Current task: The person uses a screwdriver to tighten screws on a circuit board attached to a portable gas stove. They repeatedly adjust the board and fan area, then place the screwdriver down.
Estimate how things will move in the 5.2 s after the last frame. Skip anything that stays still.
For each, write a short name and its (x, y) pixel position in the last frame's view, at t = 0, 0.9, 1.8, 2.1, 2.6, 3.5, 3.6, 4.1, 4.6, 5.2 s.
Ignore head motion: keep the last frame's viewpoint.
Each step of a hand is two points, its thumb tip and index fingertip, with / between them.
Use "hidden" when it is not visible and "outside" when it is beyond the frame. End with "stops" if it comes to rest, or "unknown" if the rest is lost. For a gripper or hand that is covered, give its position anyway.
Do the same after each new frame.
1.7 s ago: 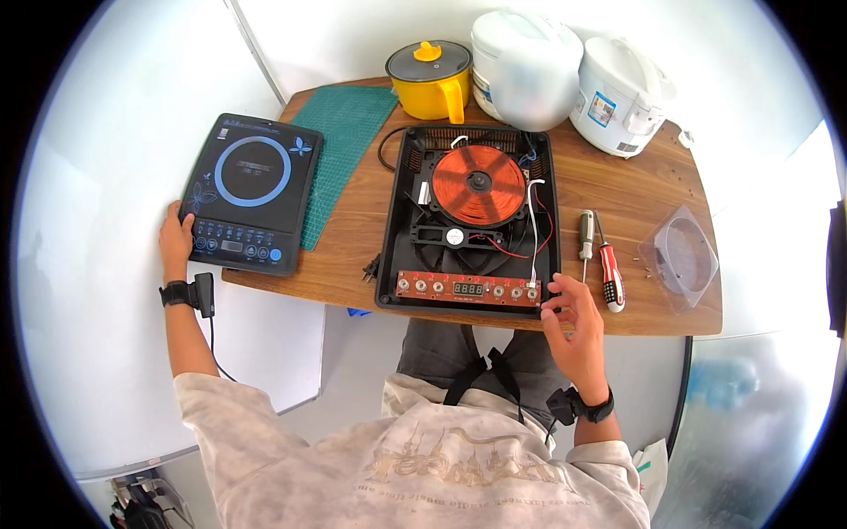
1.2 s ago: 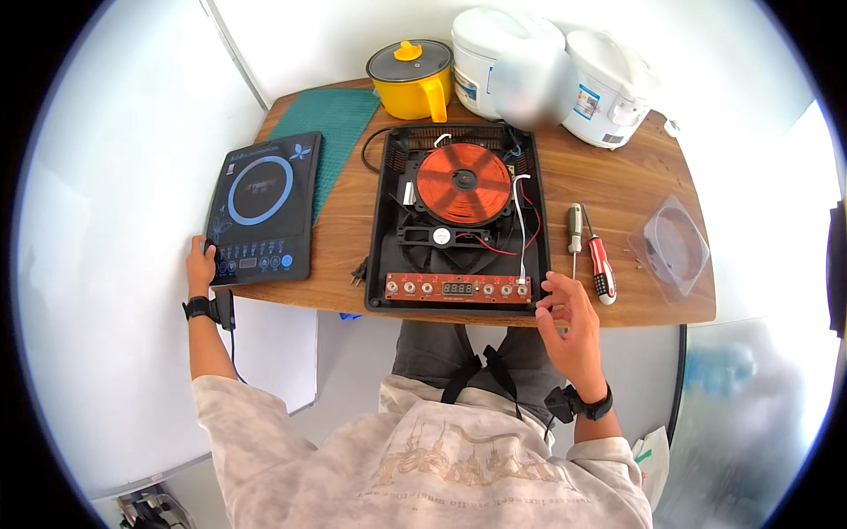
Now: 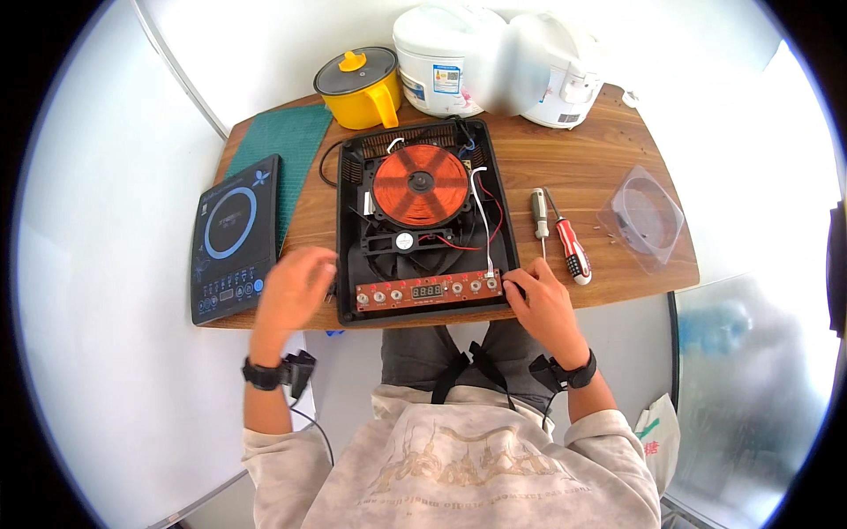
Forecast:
gray and white screwdriver: (540, 222) (540, 222) (540, 222) (540, 223) (544, 224) (573, 269) (569, 268) (571, 236) (556, 255) (542, 244)
left hand: (330, 268)/(328, 256) (419, 305)/(411, 280) stops
right hand: (508, 286)/(510, 278) (506, 285)/(506, 283) (535, 280)/(547, 275) (536, 285)/(549, 286) (560, 273)/(567, 277) (558, 285)/(568, 261) (552, 284)/(560, 258) (528, 255)/(536, 247) (545, 236)/(556, 233) (528, 250)/(537, 246)

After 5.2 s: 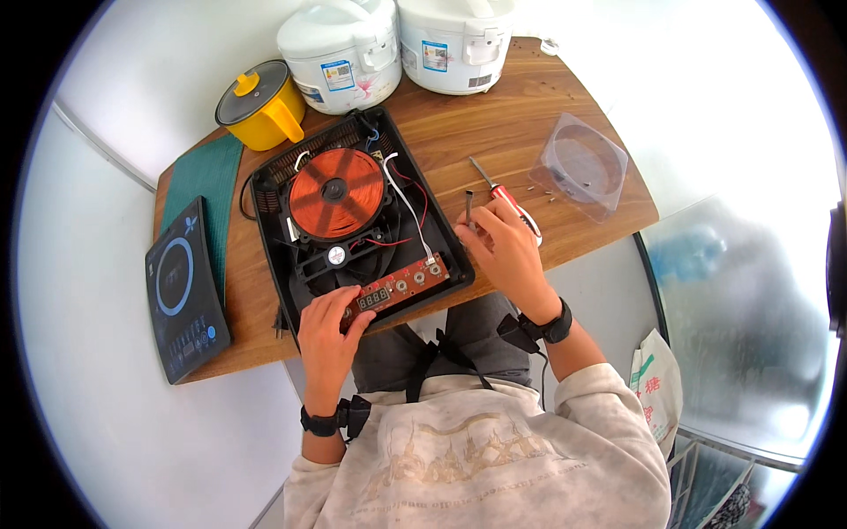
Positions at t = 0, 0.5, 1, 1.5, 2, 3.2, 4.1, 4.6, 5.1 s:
gray and white screwdriver: (470, 222) (464, 219) (525, 280) (540, 289) (538, 289) (536, 293) (501, 271) (420, 305) (391, 272)
left hand: (369, 316)/(355, 292) (369, 313)/(356, 287) (438, 287)/(427, 249) (449, 288)/(444, 265) (448, 289)/(448, 272) (449, 288)/(449, 273) (446, 280)/(449, 273) (445, 291)/(440, 263) (443, 277)/(437, 271)
right hand: (459, 230)/(469, 223) (460, 231)/(462, 223) (523, 298)/(527, 264) (546, 300)/(542, 276) (545, 303)/(541, 282) (540, 303)/(534, 278) (484, 276)/(499, 251) (399, 315)/(410, 278) (600, 167)/(598, 166)

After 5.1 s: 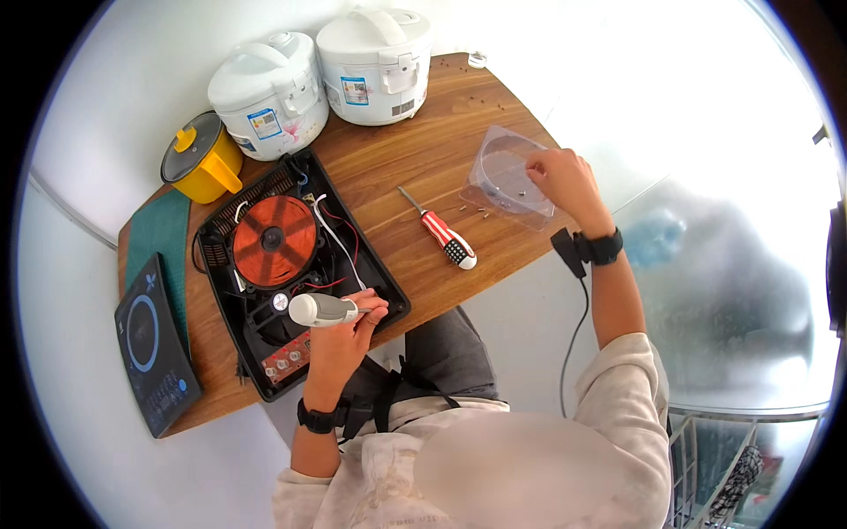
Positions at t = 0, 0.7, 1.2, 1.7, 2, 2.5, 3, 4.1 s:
gray and white screwdriver: (333, 311) (331, 322) (330, 327) (332, 329) (327, 332) (325, 348) (325, 348) (335, 351)
clear plastic container: (511, 175) (511, 175) (511, 175) (511, 175) (515, 173) (514, 174) (533, 155) (516, 155)
right hand: (531, 175)/(530, 175) (526, 184)/(524, 183) (485, 212)/(483, 209) (503, 226)/(501, 221) (533, 209)/(543, 209) (543, 198)/(558, 195) (554, 193)/(572, 185) (546, 175)/(556, 183)

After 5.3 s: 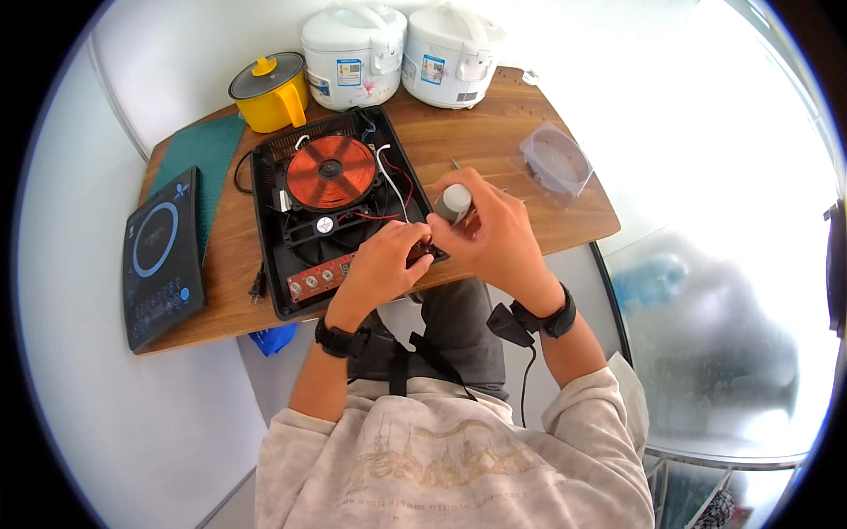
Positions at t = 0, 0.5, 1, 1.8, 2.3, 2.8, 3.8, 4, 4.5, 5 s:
gray and white screwdriver: (449, 209) (485, 200) (481, 202) (464, 194) (446, 192) (449, 192) (449, 198) (452, 199) (448, 196) (457, 198)
left hand: (425, 259)/(427, 237) (427, 268)/(436, 240) (428, 269)/(434, 245) (429, 271)/(433, 246) (430, 273)/(429, 242) (429, 273)/(428, 246) (397, 267)/(394, 241) (396, 263)/(396, 239) (389, 255)/(386, 240) (394, 261)/(390, 244)
right hand: (432, 223)/(442, 193) (481, 190)/(492, 159) (478, 189)/(493, 163) (460, 202)/(468, 149) (454, 198)/(455, 157) (444, 196)/(465, 161) (446, 209)/(457, 170) (450, 213)/(459, 177) (448, 207)/(454, 173) (454, 211)/(469, 172)

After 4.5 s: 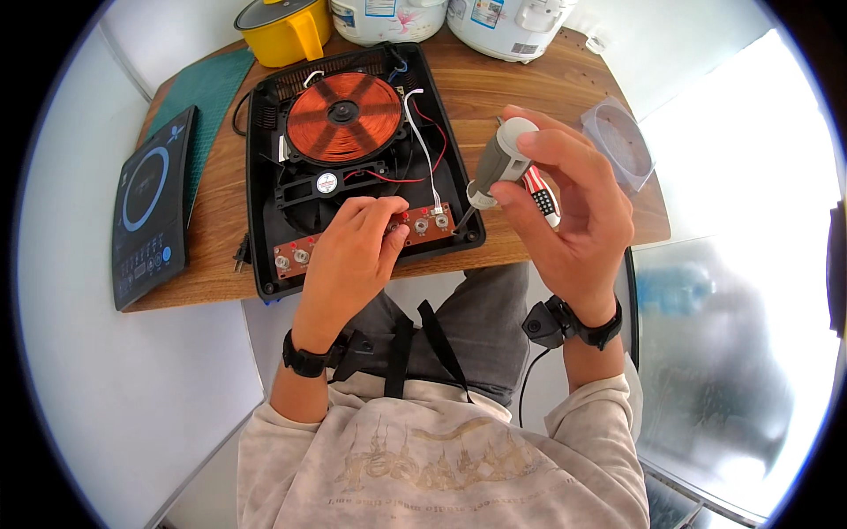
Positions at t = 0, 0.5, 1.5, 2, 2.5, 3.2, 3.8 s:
gray and white screwdriver: (495, 172) (509, 178) (507, 186) (511, 176) (480, 195) (550, 219) (535, 234)
right hand: (492, 188)/(512, 141) (499, 194)/(534, 144) (490, 209)/(529, 153) (494, 193)/(544, 139) (486, 219)/(522, 169) (558, 228)/(603, 180) (562, 223)/(562, 219)

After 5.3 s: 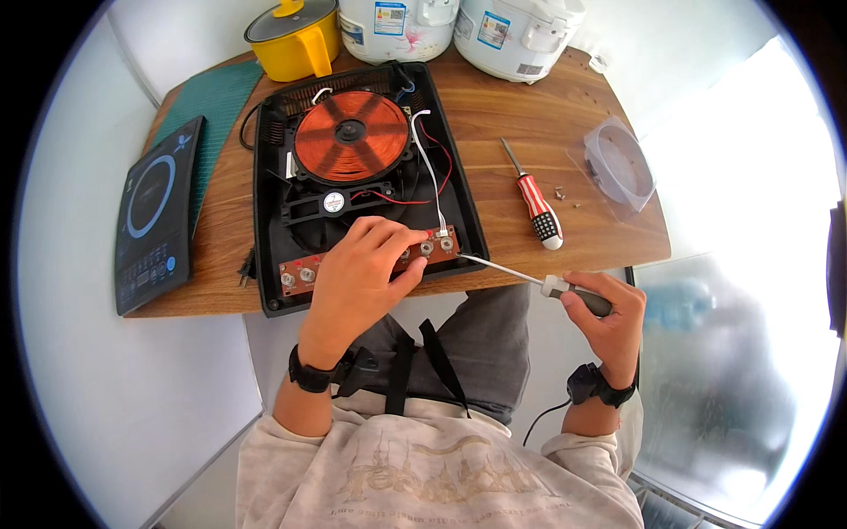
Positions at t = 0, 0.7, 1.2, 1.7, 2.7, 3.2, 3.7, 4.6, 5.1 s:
gray and white screwdriver: (561, 290) (564, 294) (568, 295) (565, 293) (556, 295) (537, 277) (532, 266) (563, 278) (574, 278)
right hand: (565, 298)/(570, 280) (565, 305)/(571, 281) (566, 307)/(574, 283) (564, 307)/(570, 283) (562, 311)/(561, 292) (542, 301)/(541, 288) (537, 286)/(539, 256) (561, 283)/(577, 273) (574, 281)/(589, 270)

